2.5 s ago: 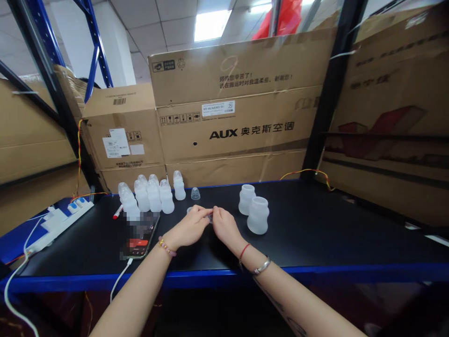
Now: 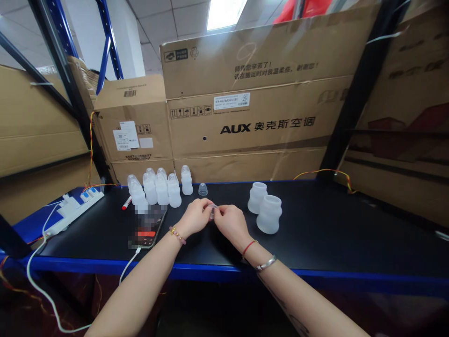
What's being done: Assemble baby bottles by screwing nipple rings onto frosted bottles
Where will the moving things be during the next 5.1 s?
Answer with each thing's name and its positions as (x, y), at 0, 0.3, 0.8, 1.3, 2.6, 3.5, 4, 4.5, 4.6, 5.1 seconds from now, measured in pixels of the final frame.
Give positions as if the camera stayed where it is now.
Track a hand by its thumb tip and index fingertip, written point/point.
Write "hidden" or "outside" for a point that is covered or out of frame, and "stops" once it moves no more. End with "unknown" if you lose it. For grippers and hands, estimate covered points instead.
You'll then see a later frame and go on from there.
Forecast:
left hand: (211, 207)/(215, 208) (209, 205)/(213, 208) (214, 203)/(214, 201) (207, 205)/(212, 200) (209, 210)/(212, 211) (211, 207)/(211, 212) (208, 210)/(214, 206) (210, 209)/(215, 203) (212, 208)/(216, 203) (205, 204)/(213, 202)
right hand: (216, 209)/(213, 219) (214, 207)/(212, 218) (215, 202)/(211, 210) (210, 203)/(211, 205) (212, 209)/(209, 214) (213, 209)/(212, 216) (213, 208)/(214, 211) (216, 210)/(214, 215) (215, 208)/(214, 212) (214, 207)/(213, 210)

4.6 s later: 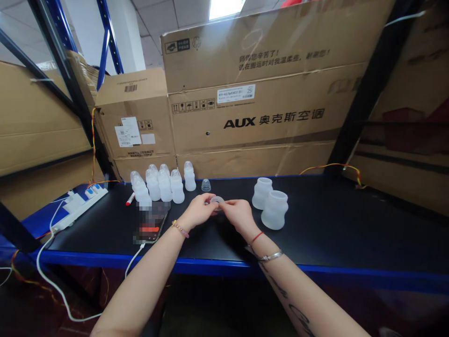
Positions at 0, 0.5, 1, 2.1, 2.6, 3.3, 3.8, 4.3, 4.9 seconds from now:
screw ring with clear nipple: (217, 202) (215, 204) (217, 202) (210, 200) (199, 189) (204, 191) (216, 195) (220, 198) (220, 197)
frosted baby bottle: (275, 210) (275, 210) (275, 210) (275, 210) (275, 210) (263, 212) (224, 212) (220, 216) (220, 214)
left hand: (216, 205)/(220, 199) (209, 201)/(216, 198) (213, 200)/(218, 200) (207, 201)/(212, 200) (194, 184)/(199, 185) (200, 186)/(202, 185) (226, 203)/(223, 190) (228, 202)/(229, 193) (233, 199)/(219, 191)
right hand: (219, 205)/(217, 208) (217, 203)/(216, 207) (219, 202)/(217, 208) (212, 203)/(214, 211) (264, 216)/(307, 202) (251, 212)/(257, 210) (216, 218)/(220, 216) (210, 214)/(213, 211) (214, 213)/(215, 216)

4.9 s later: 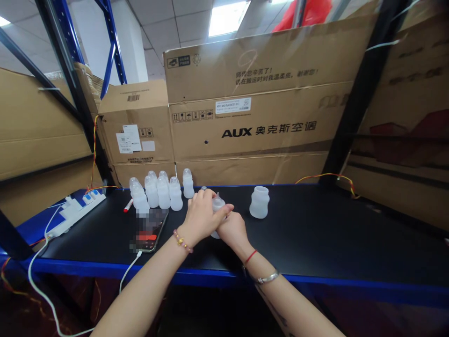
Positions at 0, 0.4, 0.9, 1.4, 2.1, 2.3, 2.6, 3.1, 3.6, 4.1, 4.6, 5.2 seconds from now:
left hand: (230, 207)/(217, 198) (228, 210)/(217, 201) (225, 208)/(220, 198) (228, 206)/(226, 193) (223, 212)/(227, 198) (227, 211)/(222, 201) (232, 206)/(215, 201) (228, 209)/(223, 199) (223, 206)/(228, 196) (225, 210)/(222, 186) (223, 206)/(214, 180) (225, 206)/(216, 185)

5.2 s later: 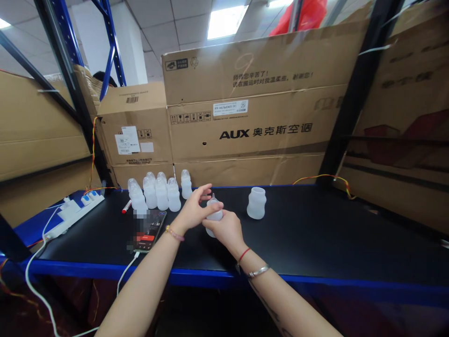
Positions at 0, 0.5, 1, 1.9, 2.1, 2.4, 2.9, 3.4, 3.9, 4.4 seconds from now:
clear dome bottle cap: (202, 190) (202, 190) (202, 190) (204, 190) (204, 190) (207, 180) (216, 198) stops

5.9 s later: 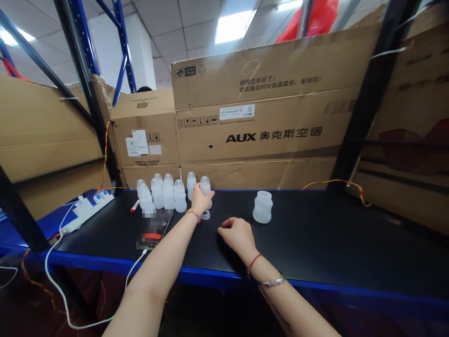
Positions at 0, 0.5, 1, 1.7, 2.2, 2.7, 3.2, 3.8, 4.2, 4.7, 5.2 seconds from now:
left hand: (214, 193)/(204, 185) (199, 194)/(188, 182) (137, 214)/(125, 205) (150, 228)/(140, 214) (151, 229)/(141, 214) (147, 222)/(140, 214) (140, 214)/(137, 212) (124, 209)/(122, 208) (140, 218)/(131, 208) (151, 232)/(143, 212) (146, 226)/(141, 212)
right hand: (224, 229)/(223, 228) (223, 231)/(220, 231) (221, 232)/(219, 233) (220, 232)/(219, 232) (220, 232)/(219, 233) (220, 232)/(219, 234) (221, 232)/(220, 234) (219, 236)/(224, 242) stops

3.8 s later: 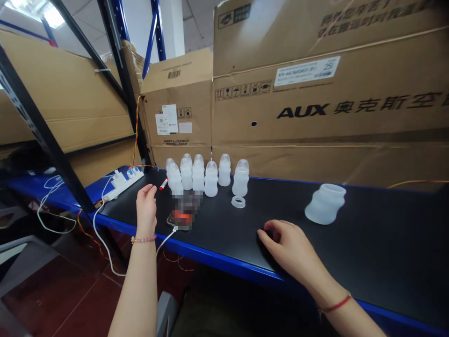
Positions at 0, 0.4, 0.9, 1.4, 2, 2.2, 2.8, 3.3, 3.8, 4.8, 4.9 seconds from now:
left hand: (155, 187)/(152, 185) (169, 197)/(160, 186) (180, 212)/(172, 192) (175, 206)/(169, 191) (177, 207)/(171, 191) (176, 206)/(171, 191) (172, 197)/(170, 190) (171, 197)/(170, 190) (179, 208)/(172, 191) (172, 200)/(169, 191) (171, 200)/(169, 191)

